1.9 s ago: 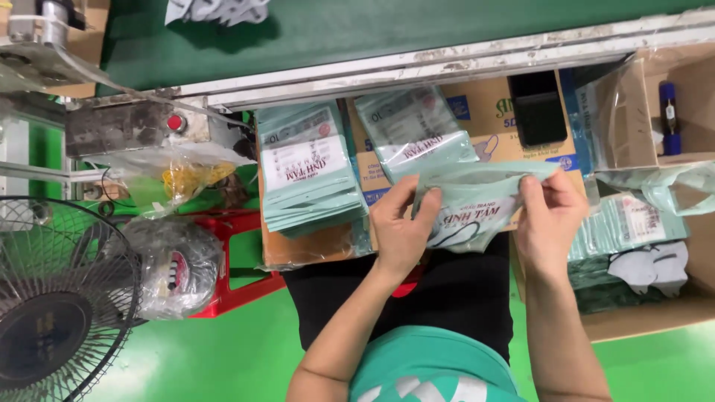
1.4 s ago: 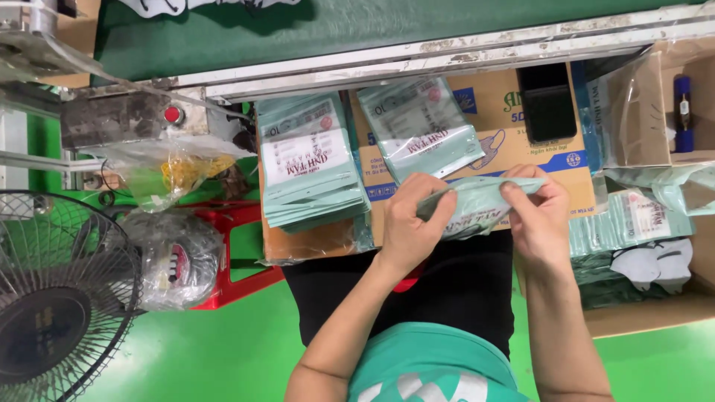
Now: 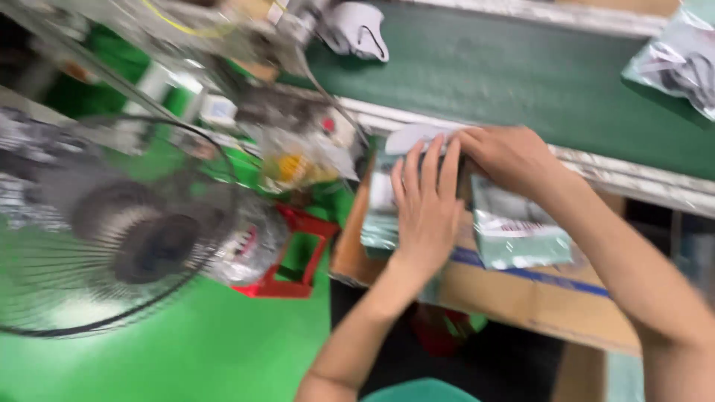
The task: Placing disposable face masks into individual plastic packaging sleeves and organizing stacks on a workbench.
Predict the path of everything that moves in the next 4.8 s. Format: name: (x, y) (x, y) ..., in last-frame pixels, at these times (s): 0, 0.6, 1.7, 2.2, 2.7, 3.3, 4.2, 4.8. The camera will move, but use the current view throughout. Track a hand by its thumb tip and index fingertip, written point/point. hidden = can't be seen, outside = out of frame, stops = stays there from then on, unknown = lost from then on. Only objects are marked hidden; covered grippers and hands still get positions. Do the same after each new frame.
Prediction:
mint plastic mask sleeve: (517, 227) (517, 227) (515, 201) (536, 229) (533, 215) (539, 217) (575, 306) (595, 325)
stack of grey face masks: (425, 140) (572, 280) (603, 254) (556, 288) (545, 275) (556, 231) (568, 297) (609, 333)
left hand: (461, 203)/(451, 147) (544, 310)/(549, 234) (527, 249)/(530, 242) (542, 256)/(545, 251) (536, 272)/(524, 243) (544, 285)/(544, 276) (593, 308)/(603, 296) (551, 289)/(552, 284)
right hand: (470, 161)/(459, 138) (538, 299)/(586, 257) (617, 256)/(603, 243) (560, 277)/(569, 272) (559, 272)/(586, 260) (567, 286)/(576, 269) (593, 330)/(594, 316) (654, 310)/(660, 315)

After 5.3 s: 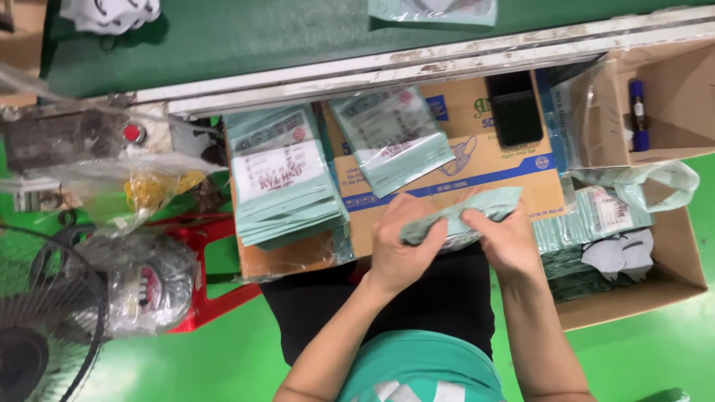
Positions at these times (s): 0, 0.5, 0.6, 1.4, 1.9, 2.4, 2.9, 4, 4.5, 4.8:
thin stack of mint sleeves: (392, 137) (389, 133) (394, 133) (279, 163) (280, 144) hidden hidden hidden hidden hidden
thick stack of mint sleeves: (285, 175) (285, 175) (285, 175) (285, 175) (284, 158) (277, 150) (283, 149) (284, 167) stops
stack of grey face masks: (109, 13) hidden hidden hidden hidden hidden hidden (83, 88) (414, 178) (441, 189)
left hand: (439, 218)/(435, 218) (383, 176)/(356, 159) (388, 171)/(358, 155) (244, 191)/(240, 179) (232, 151)/(227, 143) (234, 158)/(228, 146) (242, 158)/(237, 146) (226, 166)/(163, 126) (439, 197)/(403, 133) (444, 198)/(394, 131)
right hand: (463, 217)/(465, 208) (578, 94)/(567, 85) (511, 110)/(508, 98) (326, 160)/(320, 137) (303, 121)/(314, 112) (299, 125)/(312, 102) (309, 126)/(320, 110) (250, 49)/(242, 38) (445, 185)/(467, 120) (444, 195)/(486, 118)

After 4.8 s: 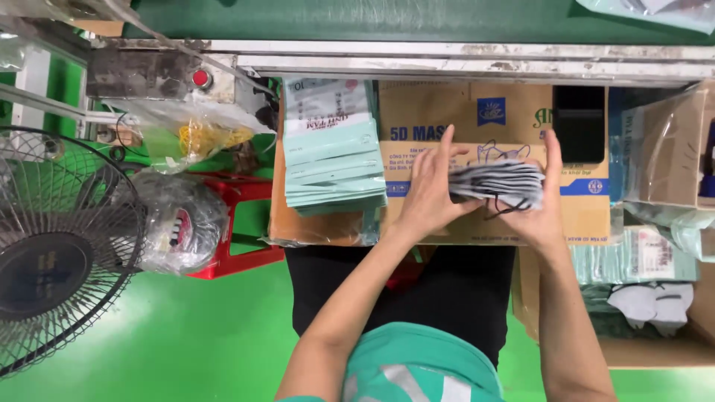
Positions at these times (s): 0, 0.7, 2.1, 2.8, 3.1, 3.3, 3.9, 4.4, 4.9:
stack of grey face masks: (496, 184) (495, 163) (467, 178) (477, 135) (475, 186) (479, 195) (480, 228) (481, 227) hidden
mint plastic mask sleeve: (327, 112) (327, 112) (464, 117) (476, 131) (488, 188) (506, 189) (494, 209) (490, 209) hidden
left hand: (482, 203)/(449, 127) (446, 187)/(445, 146) (447, 173)/(426, 144) (480, 223)/(479, 207) (487, 203)/(491, 161) (481, 196)/(481, 181) (450, 193)/(446, 193) (480, 205)/(475, 201) (431, 177)/(425, 146)
right hand: (484, 200)/(544, 133) (513, 175)/(517, 143) (489, 173)/(501, 152) (499, 181)/(504, 166) (494, 209)/(511, 194) (536, 198)/(565, 180) (540, 187)/(542, 178) (502, 203)/(500, 197) (694, 107)/(683, 90)

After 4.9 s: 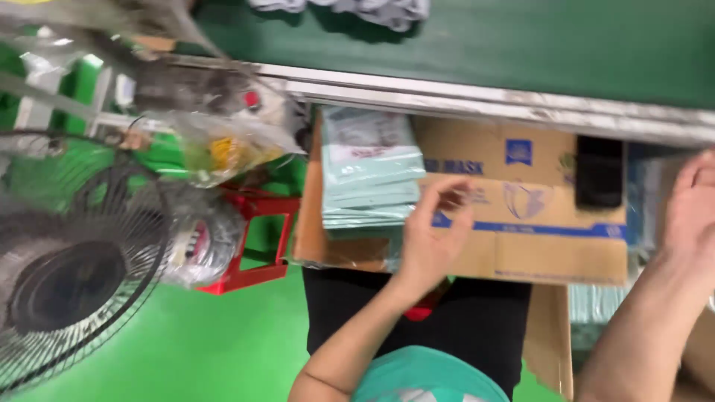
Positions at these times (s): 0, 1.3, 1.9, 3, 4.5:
stack of grey face masks: (374, 11) (451, 256) (518, 217) (507, 229) (493, 198)
single grey face mask: (279, 4) (279, 4) (523, 180) hidden hidden
left hand: (465, 213)/(462, 183) (426, 269)/(417, 251) (501, 244)/(491, 193) (502, 249)/(473, 174) (485, 221)/(467, 160)
right hand: (711, 157)/(700, 140) (377, 79)/(378, 45) (523, 250)/(557, 183) (487, 251)/(556, 189) (496, 225)/(533, 179)

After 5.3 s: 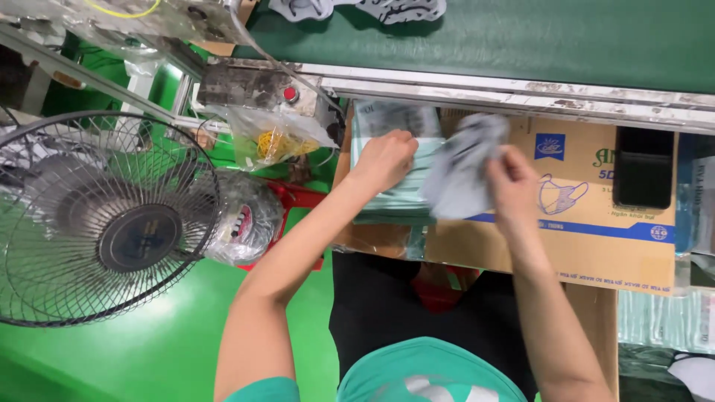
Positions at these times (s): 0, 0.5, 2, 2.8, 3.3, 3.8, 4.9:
stack of grey face masks: (465, 165) (477, 195) (498, 215) (511, 276) (506, 266) hidden hidden
mint plastic mask sleeve: (395, 134) (448, 147) (513, 218) (517, 266) (515, 255) hidden hidden
stack of grey face masks: (385, 9) (385, 9) (385, 9) (385, 9) (385, 9) (385, 9) (540, 199)
left hand: (405, 160)/(406, 158) (451, 179)/(450, 171) (518, 282)/(522, 267) (470, 244)/(470, 238) (498, 242)/(495, 238) (475, 209)/(476, 192) (524, 239)/(511, 166)
right hand: (491, 164)/(490, 158) (483, 190)/(494, 181) (540, 237)/(550, 223) (572, 233)/(575, 236) (529, 244)/(531, 244) (625, 101)/(645, 71) (530, 232)/(573, 179)

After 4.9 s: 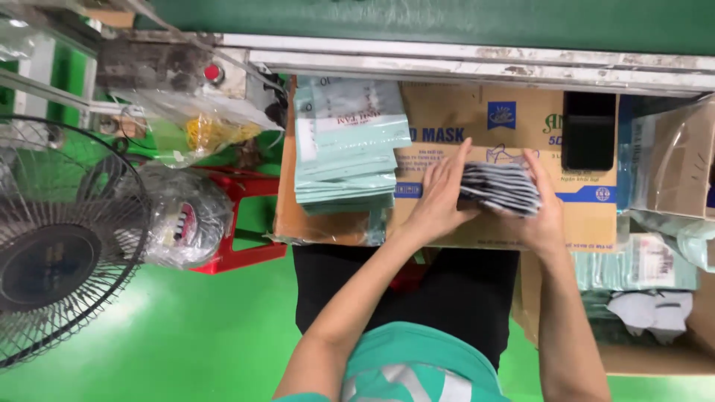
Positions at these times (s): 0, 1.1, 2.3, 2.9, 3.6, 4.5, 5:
stack of grey face masks: (499, 188) (406, 152) (456, 183) (436, 146) (504, 241) (532, 234) hidden
mint plastic mask sleeve: (357, 115) (345, 112) (428, 127) (446, 146) (492, 208) (493, 222) (489, 227)
left hand: (481, 213)/(466, 140) (357, 136)/(361, 136) (439, 183)/(429, 168) (491, 277)/(492, 262) (435, 201)/(438, 188) (468, 220)/(467, 211) (473, 223)/(473, 210)
right hand: (487, 205)/(526, 148) (457, 128)/(448, 118) (485, 192)/(489, 171) (492, 186)/(489, 175) (543, 205)/(563, 184) (499, 221)/(500, 218) (508, 223)/(511, 213)

